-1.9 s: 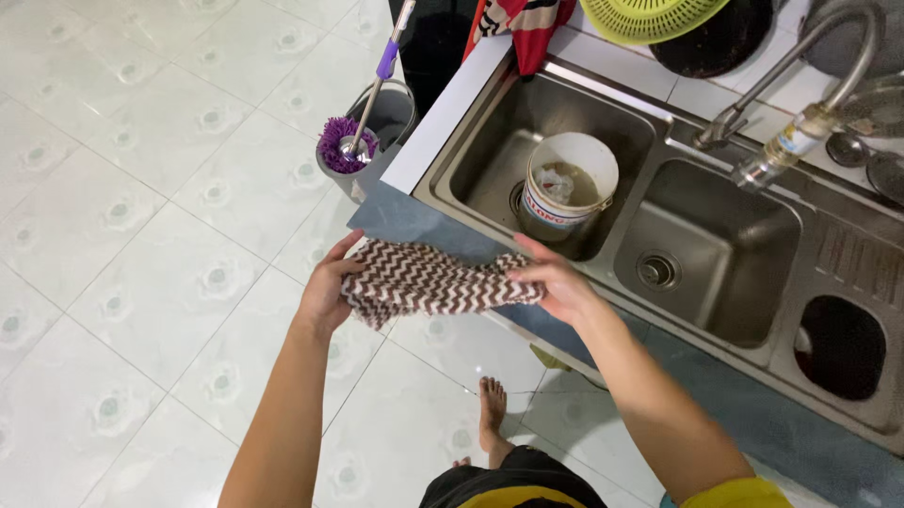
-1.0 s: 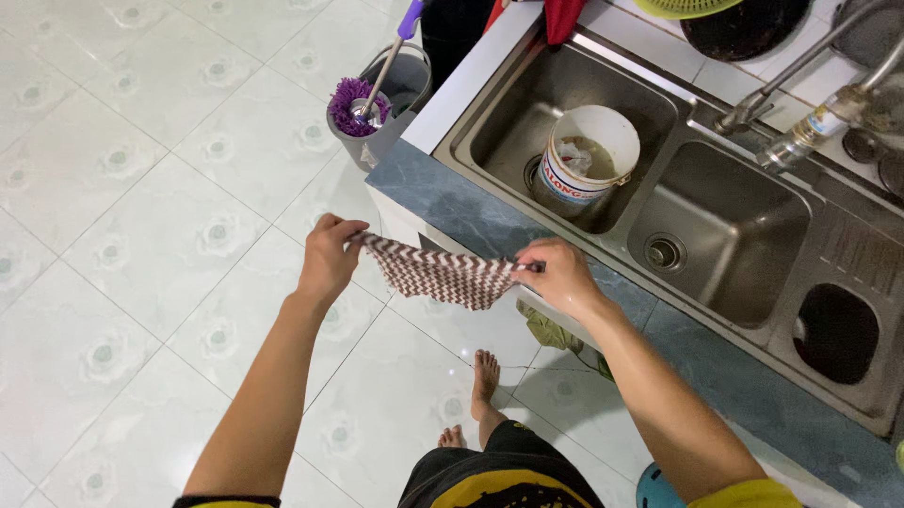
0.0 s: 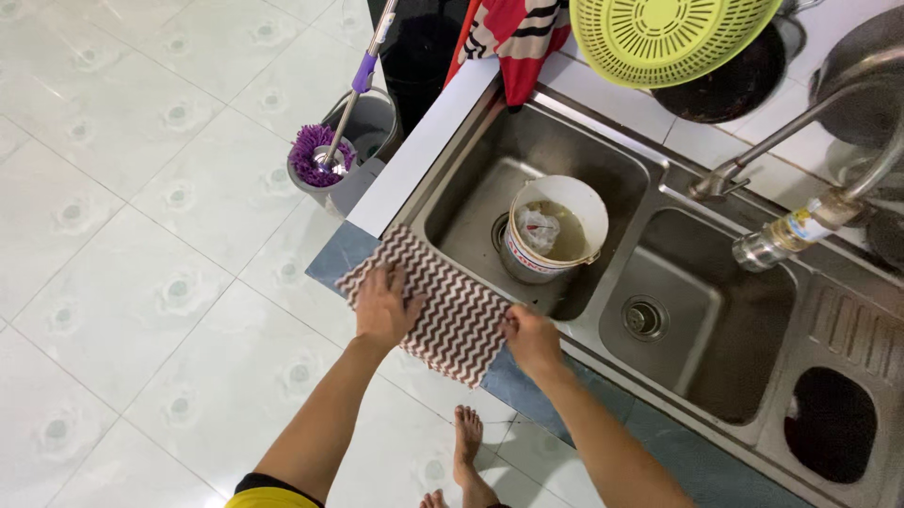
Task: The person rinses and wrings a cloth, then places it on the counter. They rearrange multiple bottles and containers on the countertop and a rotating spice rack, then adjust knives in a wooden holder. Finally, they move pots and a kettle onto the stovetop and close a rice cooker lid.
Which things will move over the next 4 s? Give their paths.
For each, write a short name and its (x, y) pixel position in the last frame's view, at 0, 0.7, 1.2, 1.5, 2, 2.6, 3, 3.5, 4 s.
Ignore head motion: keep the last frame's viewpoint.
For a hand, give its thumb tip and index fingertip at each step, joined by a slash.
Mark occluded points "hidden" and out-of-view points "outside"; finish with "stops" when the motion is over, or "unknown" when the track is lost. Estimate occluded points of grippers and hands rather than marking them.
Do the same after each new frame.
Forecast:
clear spray bottle with yellowish liquid: hidden outside outside outside outside (570, 354) (416, 273) (419, 266) (459, 311)
left hand: (419, 297)/(396, 265) (509, 356)/(500, 325) outside outside outside (570, 357)/(559, 332) (416, 274)/(402, 249) (431, 249)/(400, 213) (720, 348)/(735, 334)
right hand: (502, 325)/(509, 316) (538, 362)/(553, 345) outside outside outside (542, 371)/(566, 314) (411, 294)/(420, 247) (436, 281)/(438, 234) (716, 350)/(725, 336)

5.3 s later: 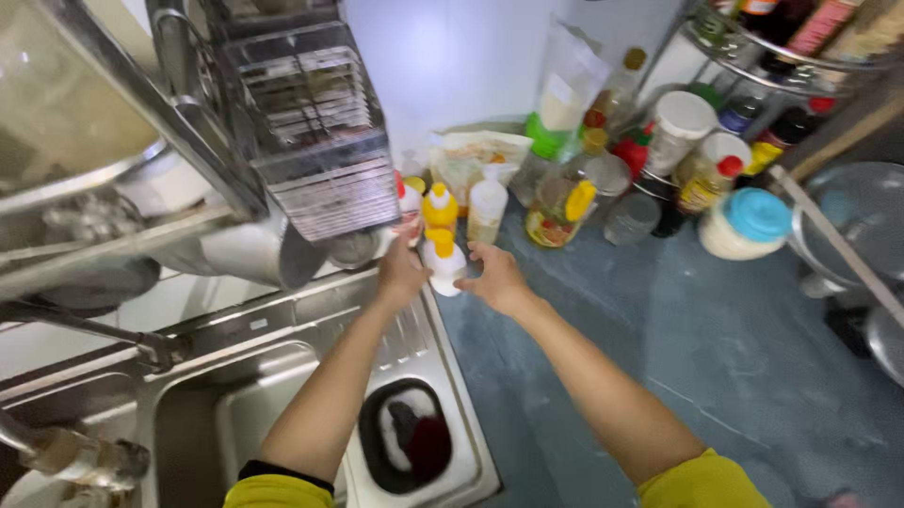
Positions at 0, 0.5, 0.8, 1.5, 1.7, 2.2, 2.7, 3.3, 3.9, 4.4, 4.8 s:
white bottle with yellow pump: (445, 264) (440, 273) (431, 320) (371, 275) (377, 279) (365, 291) (358, 287) (364, 280) stops
yellow dish soap bottle: (441, 209) (441, 209) (441, 209) (418, 234) (405, 241) (393, 251) (393, 262) stops
translucent white pump bottle: (486, 207) (486, 207) (486, 207) (486, 207) (486, 207) (486, 207) (486, 207) (486, 207) (488, 219) (600, 294) (697, 359)
left hand: (433, 270)/(412, 229) (444, 294)/(430, 254) (441, 329)/(405, 299) (380, 287)/(356, 276) (377, 292)/(369, 279) (364, 289)/(350, 278) (381, 303)/(342, 291) (483, 274)/(449, 247) (494, 237)/(466, 212) (599, 326)/(571, 289) (625, 333)/(625, 314)
right hand: (458, 284)/(468, 244) (445, 294)/(449, 261) (446, 307)/(440, 269) (406, 244)/(430, 220) (395, 256)/(411, 222) (384, 270)/(392, 233) (377, 275)/(387, 234) (516, 281)/(537, 250) (504, 263)/(505, 218) (566, 331)/(599, 290) (656, 366)/(693, 337)

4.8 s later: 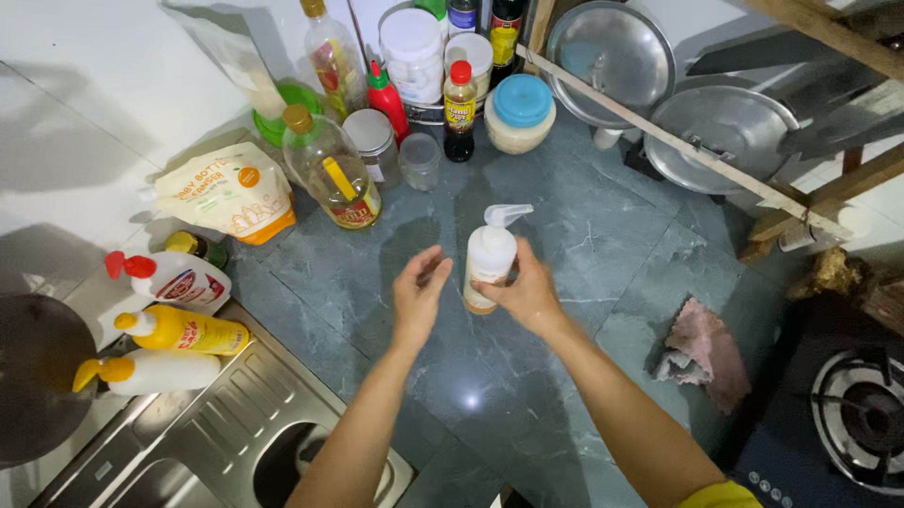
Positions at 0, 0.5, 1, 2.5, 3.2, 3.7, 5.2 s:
translucent white pump bottle: (489, 264) (403, 235) (235, 260) (218, 289) stops
cooking oil bottle with yellow handle: (333, 174) (333, 174) (333, 174) (460, 221) (580, 151) (591, 142) (589, 139)
jar with silver lid: (371, 144) (371, 144) (371, 144) (371, 144) (371, 144) (371, 144) (366, 163)
left hand: (446, 265)/(441, 247) (419, 278)/(376, 251) (290, 306)/(256, 292) (432, 258)/(418, 228) (569, 201)/(571, 187) (505, 216)/(492, 200) (372, 191)/(344, 158)
right hand: (475, 284)/(497, 238) (405, 271)/(411, 219) (236, 290)/(253, 234) (473, 231)/(481, 221) (589, 173)/(600, 170) (572, 183)/(600, 176) (370, 187)/(394, 135)

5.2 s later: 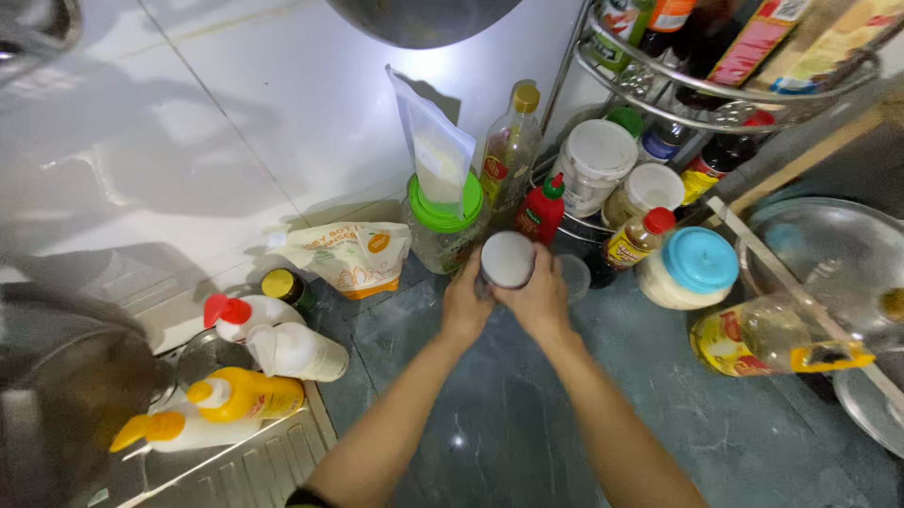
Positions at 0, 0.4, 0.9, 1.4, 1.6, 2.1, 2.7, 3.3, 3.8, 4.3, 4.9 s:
jar with silver lid: (506, 265) (526, 395) outside outside (852, 481) (826, 418) (821, 394) (734, 311) (753, 237) (741, 234) (741, 234)
small clear plastic container: (572, 277) (572, 277) (572, 277) (572, 277) (572, 277) (572, 277) (572, 277) (572, 277) (572, 277) (572, 277) (550, 322)
left hand: (493, 289)/(478, 244) (531, 399)/(482, 331) outside/(685, 439) (786, 500)/(753, 426) (785, 472)/(757, 410) (764, 413)/(738, 373) (639, 403)/(632, 384) (665, 339)/(651, 295) (678, 294)/(672, 239) (523, 291)/(503, 277) (534, 323)/(519, 295)
right hand: (493, 284)/(538, 239) (497, 397)/(559, 335) outside/(779, 493) (766, 496)/(849, 491) (771, 477)/(845, 465) (763, 425)/(834, 413) (754, 391)/(838, 386) (688, 319)/(778, 298) (698, 259)/(784, 246) (551, 312)/(603, 265) (525, 348)/(567, 291)

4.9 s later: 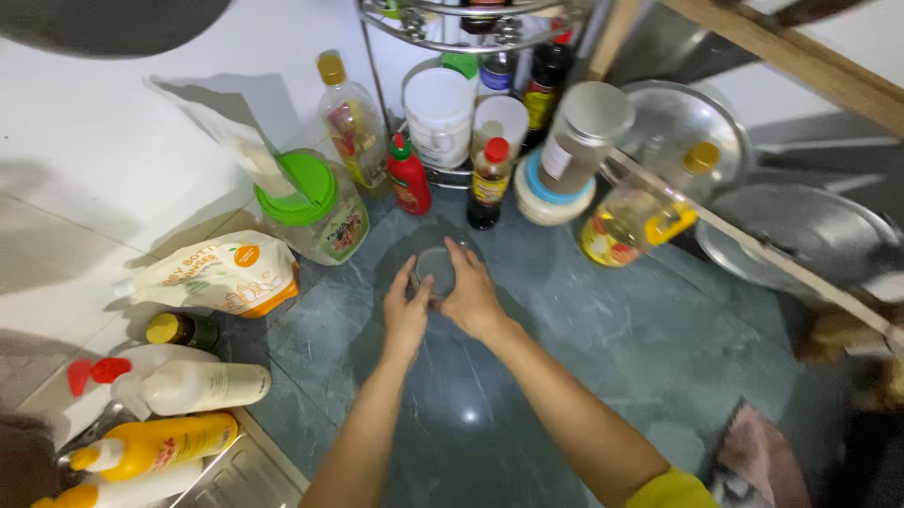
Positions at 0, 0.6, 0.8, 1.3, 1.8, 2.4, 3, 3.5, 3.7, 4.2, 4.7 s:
small clear plastic container: (436, 272) (660, 329) (675, 303) (664, 265) (662, 252) stops
silver zip pouch of powder: (230, 138) (230, 138) (230, 138) (230, 138) (230, 138) (230, 138) (269, 165) (288, 311) (297, 300) (242, 295) (181, 486)
left hand: (431, 278)/(414, 257) (601, 322)/(570, 300) (603, 278)/(552, 251) (616, 265)/(562, 239) (470, 316)/(466, 302) (278, 273)/(279, 262) (303, 233)/(278, 220) (326, 323)/(292, 312) (321, 319)/(282, 305) (297, 309)/(280, 287) (262, 441)/(253, 405)
right hand: (431, 303)/(452, 238) (626, 344)/(684, 318) (638, 322)/(697, 294) (631, 286)/(681, 263) (493, 317)/(517, 285) (290, 230)/(325, 175) (327, 202)/(334, 212) (343, 314)/(348, 307) (338, 307)/(342, 299) (315, 288)/(314, 270) (286, 436)/(281, 386)

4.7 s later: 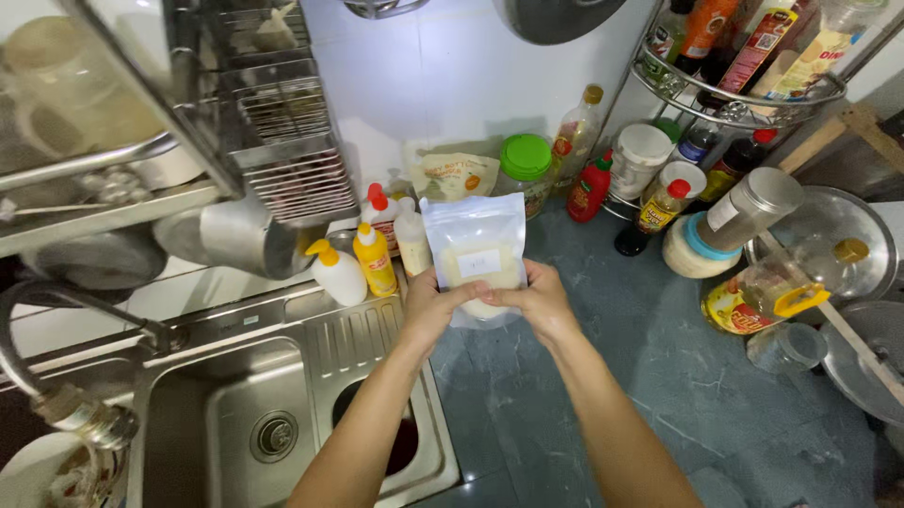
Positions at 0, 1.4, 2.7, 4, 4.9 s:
silver zip pouch of powder: (477, 260) (565, 299) (538, 114) stops
red sauce bottle with green cap: (589, 188) (589, 188) (589, 188) (605, 223) (673, 219)
left hand: (480, 285)/(473, 268) (520, 318)/(515, 301) (525, 192)/(490, 161) (594, 246)/(589, 205) (661, 255)/(637, 194)
right hand: (484, 295)/(488, 270) (548, 332)/(557, 310) (528, 179)/(555, 146) (598, 237)/(614, 226) (666, 238)/(682, 225)

